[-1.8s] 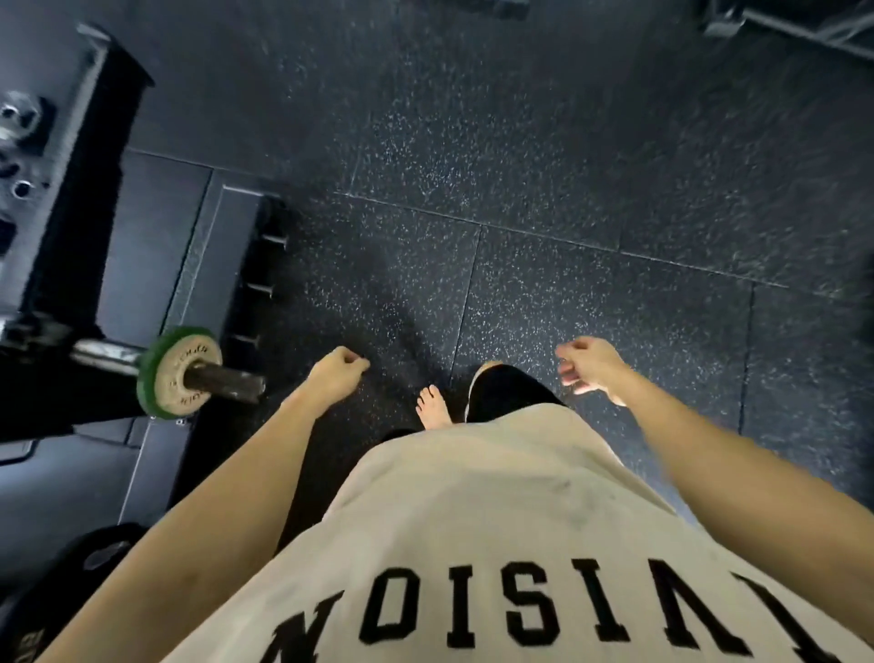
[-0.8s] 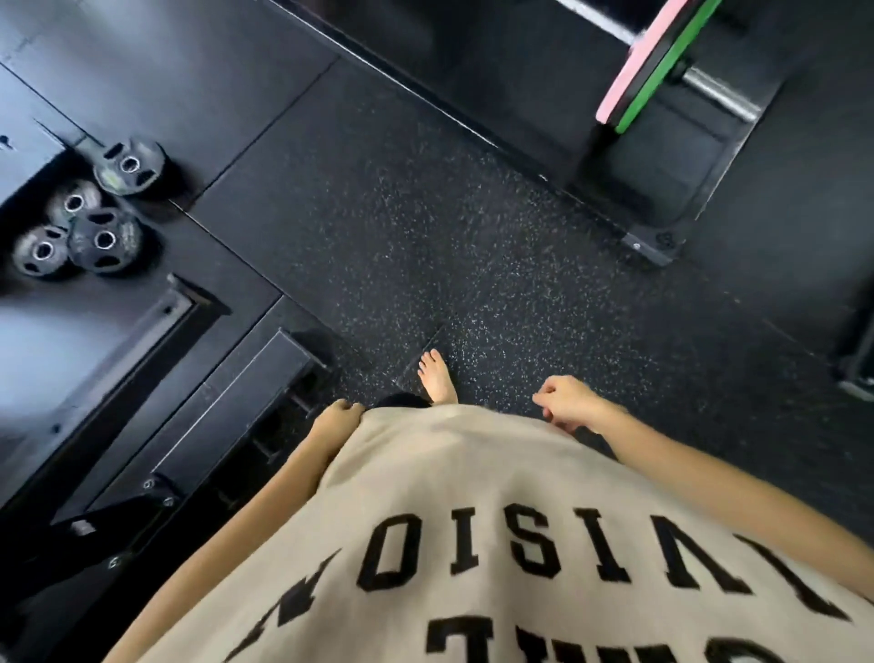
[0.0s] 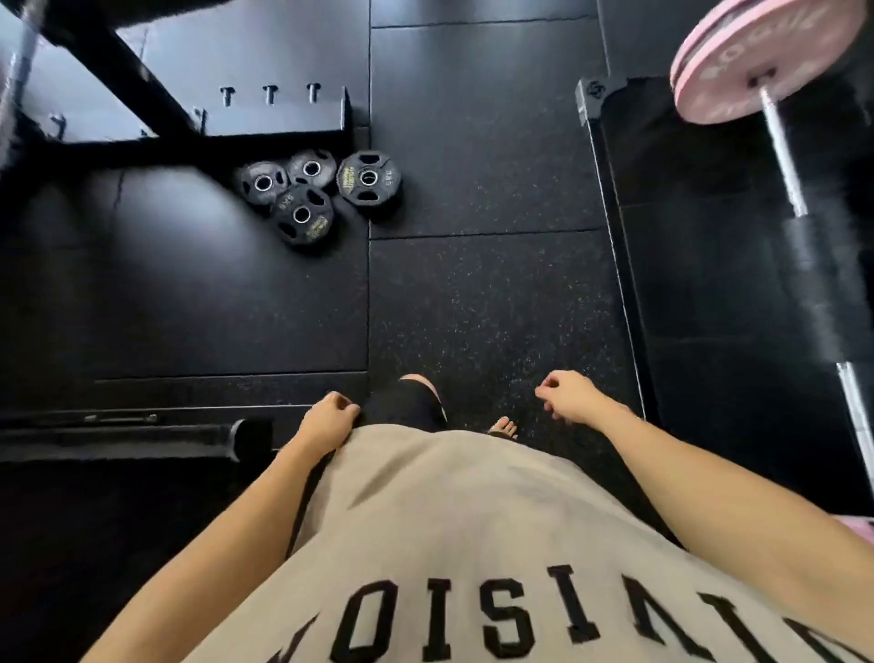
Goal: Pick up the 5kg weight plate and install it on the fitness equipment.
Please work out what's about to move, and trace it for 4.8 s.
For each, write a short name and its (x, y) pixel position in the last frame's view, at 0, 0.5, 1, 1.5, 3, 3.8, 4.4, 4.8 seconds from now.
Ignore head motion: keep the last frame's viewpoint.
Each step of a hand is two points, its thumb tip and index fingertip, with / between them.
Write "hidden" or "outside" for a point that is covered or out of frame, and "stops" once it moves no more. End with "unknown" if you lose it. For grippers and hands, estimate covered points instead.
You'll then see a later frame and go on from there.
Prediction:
black 5kg Hammer Strength weight plate: (369, 178) (369, 178) (369, 178) (369, 178) (300, 58) outside outside (677, 60)
left hand: (354, 407)/(351, 411) (321, 229)/(320, 238) (296, 122)/(300, 130) (337, 160)/(342, 170) (286, 89)/(276, 85) outside outside outside/(865, 128)
right hand: (538, 388)/(540, 395) (475, 184)/(479, 192) (408, 59)/(413, 67) (367, 86)/(372, 90) (331, 38)/(329, 38) outside outside outside/(478, 77)

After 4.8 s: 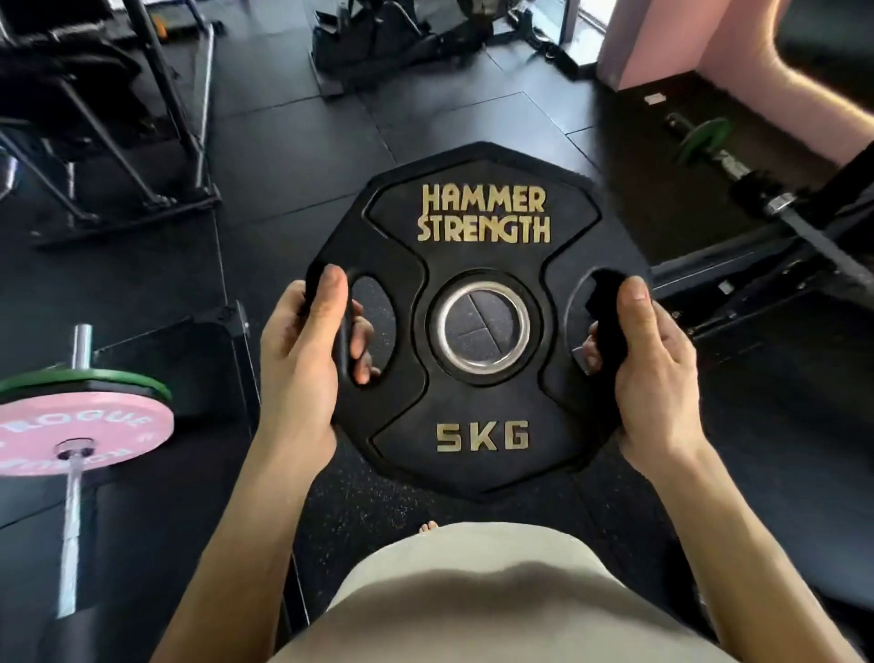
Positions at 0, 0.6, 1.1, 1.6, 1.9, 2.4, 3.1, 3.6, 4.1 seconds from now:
black 5kg Hammer Strength weight plate: (481, 325) (360, 90) outside outside outside outside outside outside outside
left hand: (334, 269)/(353, 310) (265, 47)/(279, 73) outside outside outside outside outside outside outside
right hand: (635, 282)/(604, 326) (438, 35)/(439, 88) outside outside outside outside outside outside outside

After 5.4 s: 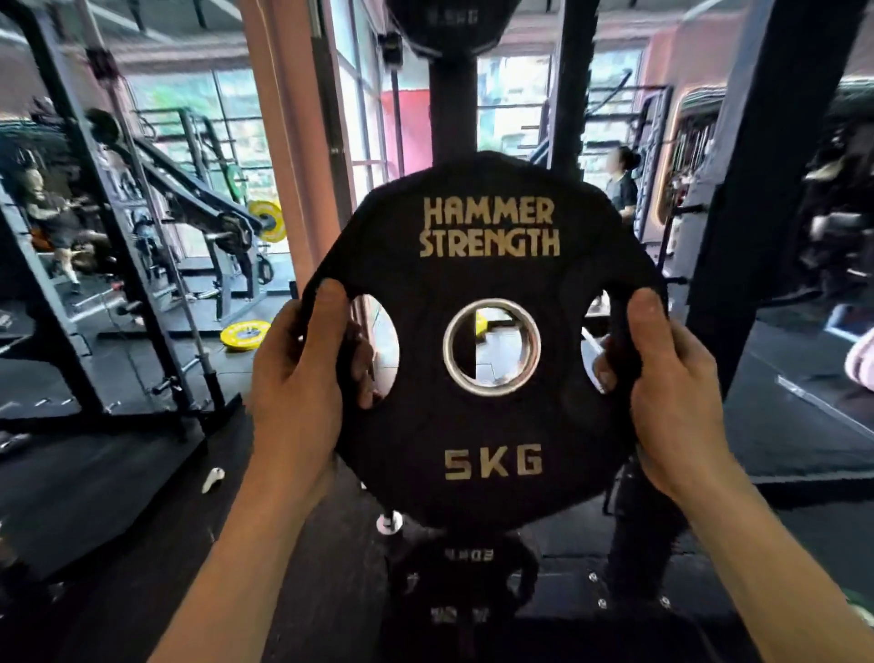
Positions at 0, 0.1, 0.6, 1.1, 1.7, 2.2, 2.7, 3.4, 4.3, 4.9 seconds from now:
black 5kg Hammer Strength weight plate: (492, 346) (489, 308) (474, 254) (459, 258) (457, 240) (457, 236) (457, 231) hidden hidden hidden
left hand: (333, 281)/(355, 326) (342, 244)/(362, 283) (383, 215)/(393, 250) (386, 228)/(394, 255) (400, 220)/(405, 237) (403, 220)/(409, 230) (400, 255)/(398, 244) (447, 545)/(458, 544) outside outside
right hand: (645, 292)/(615, 340) (634, 249)/(597, 304) (559, 217)/(547, 258) (527, 216)/(519, 253) (513, 209)/(508, 238) (510, 210)/(504, 233) (522, 250)/(517, 245) (602, 555)/(585, 561) unknown

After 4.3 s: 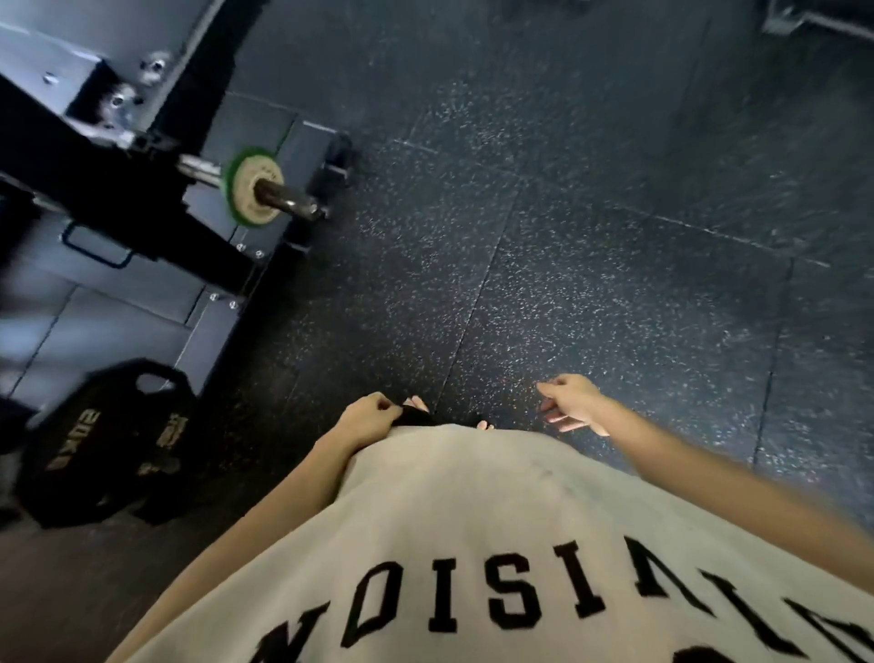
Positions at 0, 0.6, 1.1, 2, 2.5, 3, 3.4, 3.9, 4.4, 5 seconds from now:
left hand: (401, 401)/(398, 405) (482, 204)/(475, 214) (519, 74)/(519, 80) outside outside outside outside (95, 30)/(101, 33) (151, 127)/(152, 143) (151, 133)/(147, 142)
right hand: (540, 382)/(543, 392) (641, 232)/(645, 233) (670, 58)/(673, 65) outside outside outside outside outside (130, 89)/(135, 89) (142, 99)/(145, 98)

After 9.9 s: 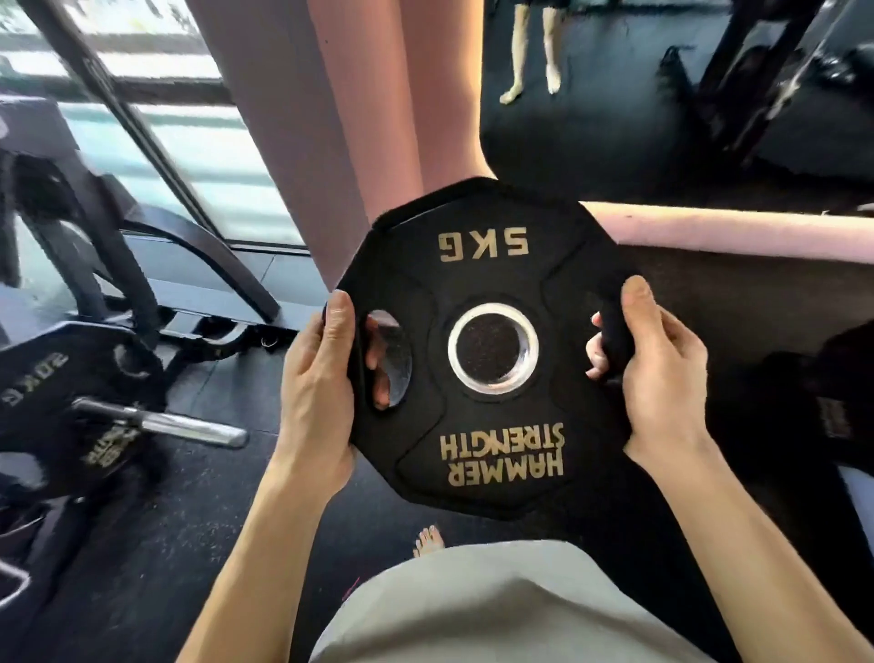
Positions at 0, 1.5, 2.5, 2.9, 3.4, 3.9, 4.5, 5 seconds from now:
black 5kg Hammer Strength weight plate: (493, 349) outside outside outside outside outside outside outside
left hand: (341, 296)/(382, 335) outside outside outside outside outside outside outside
right hand: (633, 280)/(594, 322) outside outside outside outside outside outside outside

